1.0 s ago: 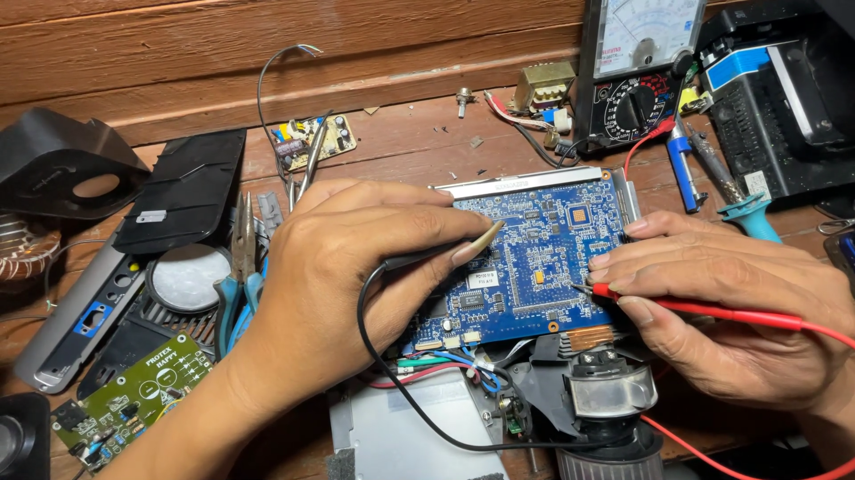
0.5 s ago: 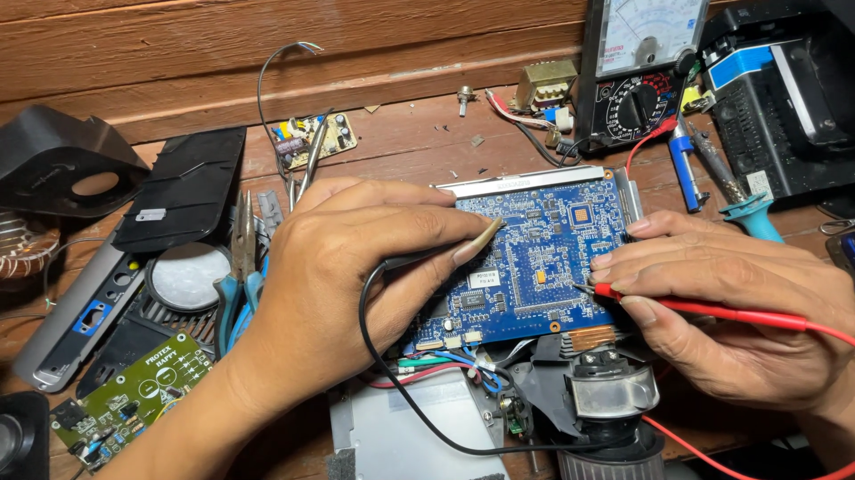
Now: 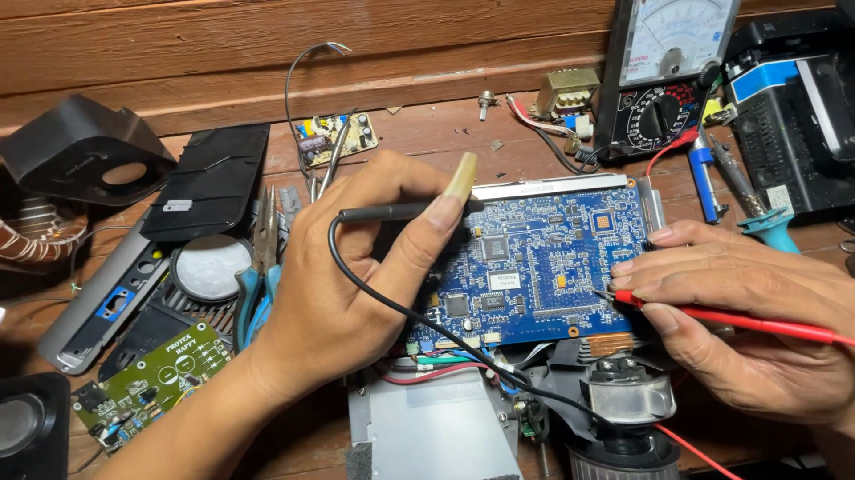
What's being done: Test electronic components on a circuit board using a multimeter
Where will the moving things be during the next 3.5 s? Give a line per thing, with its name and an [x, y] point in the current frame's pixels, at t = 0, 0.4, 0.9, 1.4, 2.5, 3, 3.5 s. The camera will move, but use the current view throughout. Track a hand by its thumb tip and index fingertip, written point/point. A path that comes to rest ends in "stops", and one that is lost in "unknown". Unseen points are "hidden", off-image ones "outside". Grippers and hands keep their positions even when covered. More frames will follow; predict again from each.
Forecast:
black multimeter probe: [401, 211] [401, 213] [405, 345] [401, 364] [458, 349] [461, 343] [452, 309]
left hand: [450, 206]/[454, 212] [447, 205]/[452, 207] [474, 328]/[484, 314] [467, 362]/[452, 359] [519, 343]/[531, 320] [488, 322]/[522, 319] [495, 289]/[525, 277]

